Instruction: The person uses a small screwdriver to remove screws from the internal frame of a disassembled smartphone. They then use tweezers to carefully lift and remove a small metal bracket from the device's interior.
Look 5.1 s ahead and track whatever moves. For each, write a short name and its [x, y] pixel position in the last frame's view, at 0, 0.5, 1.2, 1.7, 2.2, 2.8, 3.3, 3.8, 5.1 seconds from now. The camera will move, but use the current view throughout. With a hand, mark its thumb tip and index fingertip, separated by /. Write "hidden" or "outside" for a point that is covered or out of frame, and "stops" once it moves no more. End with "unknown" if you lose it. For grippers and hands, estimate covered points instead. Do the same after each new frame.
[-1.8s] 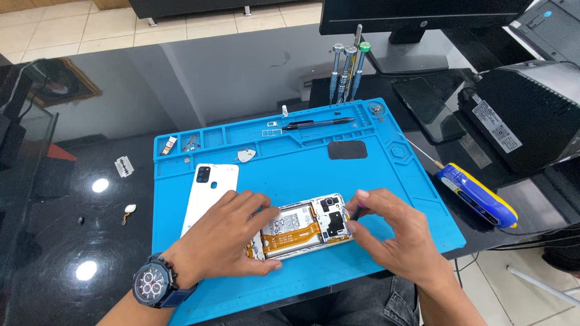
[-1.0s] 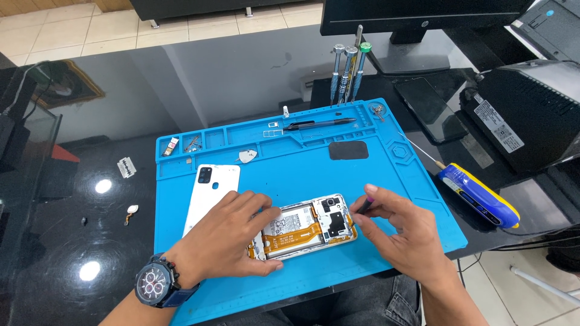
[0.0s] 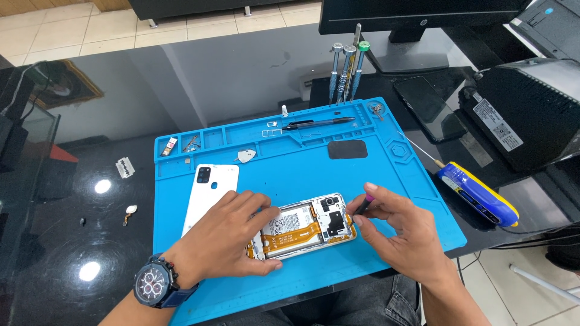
black screwdriver with pink cap: [362, 208] [362, 209] [363, 207] [426, 202] [410, 198] [417, 200] [415, 200] [410, 199] [405, 204]
metal tweezers: [353, 59] [353, 59] [353, 59] [353, 59] [353, 59] [349, 48] [341, 54] [319, 111] [281, 214]
left hand: [281, 267]/[278, 213] [282, 267]/[278, 214] [282, 267]/[278, 214] [288, 224]/[285, 192] [373, 109]/[361, 114] [354, 100]/[346, 101] [344, 102]/[343, 97] [366, 140]/[371, 142] [327, 238]/[332, 223]
right hand: [362, 226]/[369, 187] [363, 226]/[370, 188] [363, 226]/[370, 188] [414, 208]/[464, 177] [402, 204]/[417, 185] [411, 208]/[416, 186] [410, 207]/[413, 187] [402, 207]/[413, 187] [400, 210]/[411, 191]

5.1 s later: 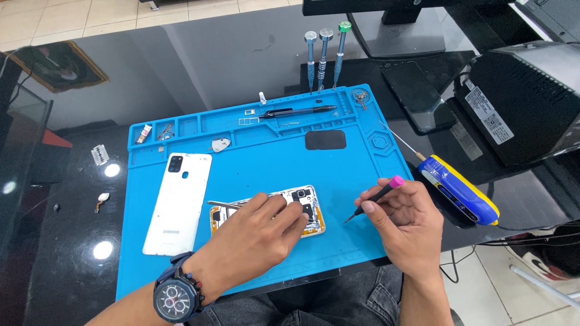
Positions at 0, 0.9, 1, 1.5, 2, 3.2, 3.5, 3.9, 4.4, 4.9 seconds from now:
black screwdriver with pink cap: [373, 198] [374, 200] [374, 204] [352, 208] [352, 208] [343, 208] stops
metal tweezers: [237, 206] [231, 219] [231, 219] [229, 216] [225, 217] [226, 224] stops
left hand: [293, 231]/[299, 216] [293, 228]/[298, 220] [287, 228]/[299, 219] [295, 226]/[297, 219] [286, 226]/[291, 223] [292, 225]/[293, 225] [286, 229]/[293, 224] [285, 229]/[294, 223] [284, 229]/[291, 226] [281, 229]/[290, 229]
right hand: [368, 205]/[380, 186] [368, 207]/[381, 187] [366, 210]/[387, 199] [343, 218]/[360, 203] [342, 216]/[361, 201] [338, 219]/[368, 199] [345, 214]/[373, 194] [340, 217]/[370, 196] [343, 214]/[372, 192] [342, 215]/[375, 195]

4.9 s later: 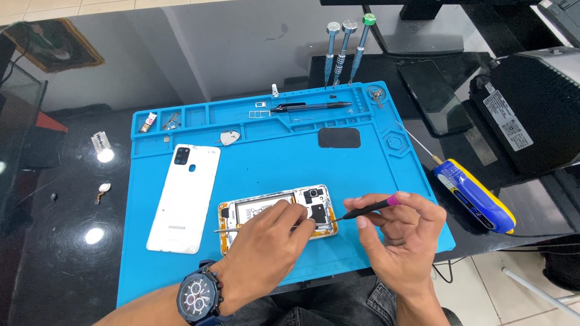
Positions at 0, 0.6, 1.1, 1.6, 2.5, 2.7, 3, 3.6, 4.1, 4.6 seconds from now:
metal tweezers: [237, 229] [239, 226] [241, 226] [245, 220] [269, 204] [264, 206] [264, 206] [259, 209] stops
left hand: [293, 230]/[302, 231] [300, 229]/[308, 219] [306, 225]/[307, 226] [308, 220]/[303, 230] [320, 235]/[320, 242] [319, 230]/[315, 235] [318, 230]/[316, 234] [319, 228]/[315, 231] stops
right hand: [361, 220]/[400, 202] [360, 219]/[400, 200] [359, 219]/[400, 202] [361, 221]/[401, 204] [361, 224]/[400, 206] [360, 225]/[398, 207] [359, 226]/[394, 210] [352, 229]/[384, 214] stops

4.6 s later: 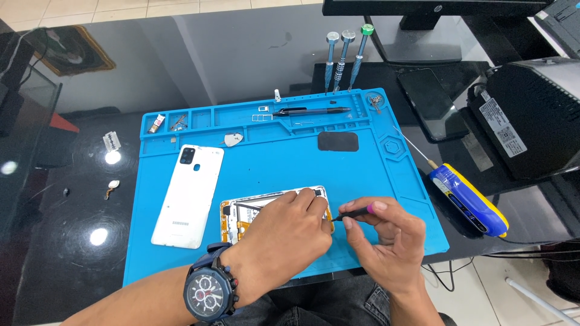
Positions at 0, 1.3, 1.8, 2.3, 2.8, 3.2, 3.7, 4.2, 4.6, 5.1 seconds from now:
metal tweezers: [257, 208] [249, 213] [245, 216] [245, 216] [244, 218] [242, 221] [242, 223] [240, 224] [243, 223] [244, 222]
left hand: [313, 226]/[313, 227] [306, 225]/[307, 228] [302, 227]/[302, 227] [301, 228]/[304, 225] [302, 229]/[303, 228] [297, 229]/[302, 228] [299, 229]/[303, 226] [292, 229]/[302, 225] [297, 232]/[307, 220] [299, 227]/[305, 223]
right hand: [346, 225]/[376, 208] [341, 226]/[364, 205] [345, 222]/[368, 199] [341, 223]/[366, 199] [347, 222]/[374, 202] [340, 224]/[372, 202] [348, 220]/[378, 195] [349, 220]/[384, 201] stops

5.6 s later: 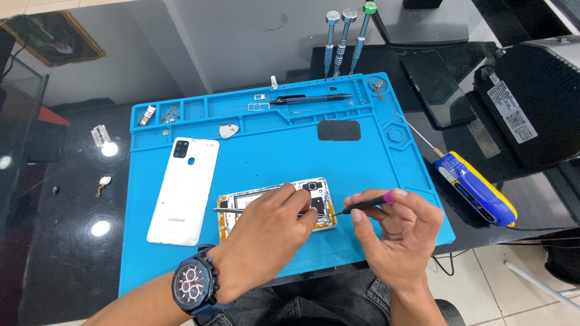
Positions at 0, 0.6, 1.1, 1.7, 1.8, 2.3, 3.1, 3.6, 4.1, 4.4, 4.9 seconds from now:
black screwdriver with pink cap: [364, 205] [361, 206] [358, 206] [354, 211] [354, 213] [355, 205] [356, 205] [361, 201] [368, 199] [366, 200] [393, 199]
metal tweezers: [241, 211] [239, 211] [240, 208] [240, 211] [239, 212] [239, 214] [239, 214] [239, 214] [235, 212] [234, 211] [254, 206]
left hand: [296, 220]/[298, 223] [295, 218]/[299, 223] [301, 219]/[302, 218] [302, 219]/[304, 218] [299, 218]/[305, 217] [299, 218]/[302, 220] [300, 217]/[303, 217] [302, 218]/[303, 218] [298, 214]/[299, 215] [303, 213]/[299, 213] [329, 229]/[327, 218]
right hand: [356, 214]/[396, 197] [353, 215]/[392, 198] [351, 215]/[388, 199] [347, 222]/[385, 207] [344, 222]/[387, 212] [355, 214]/[384, 195] [342, 215]/[384, 197] [348, 210]/[391, 190] [359, 206]/[401, 191] [358, 207]/[399, 190] [384, 202]/[433, 190]

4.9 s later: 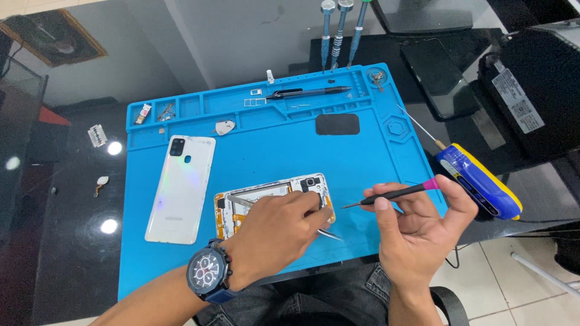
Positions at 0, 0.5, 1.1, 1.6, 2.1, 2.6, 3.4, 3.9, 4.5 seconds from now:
black screwdriver with pink cap: [391, 195] [372, 201] [371, 198] [368, 200] [366, 200] [366, 199] [366, 199] [366, 198] [363, 203]
metal tweezers: [251, 204] [233, 196] [229, 203] [231, 205] [237, 204] [244, 195] [244, 196] [245, 194] [244, 199]
left hand: [327, 225]/[326, 214] [323, 218]/[321, 197] [300, 217]/[299, 213] [289, 215]/[297, 212] [302, 211]/[301, 213] [303, 212]/[306, 209] [305, 210]/[304, 211] [304, 207]/[303, 210] [307, 208]/[301, 216]
right hand: [382, 198]/[433, 185] [362, 210]/[406, 190] [359, 205]/[404, 189] [359, 208]/[401, 195] [355, 208]/[398, 193] [356, 206]/[397, 191] [355, 206]/[398, 189] [356, 207]/[397, 190] [353, 211]/[393, 197]

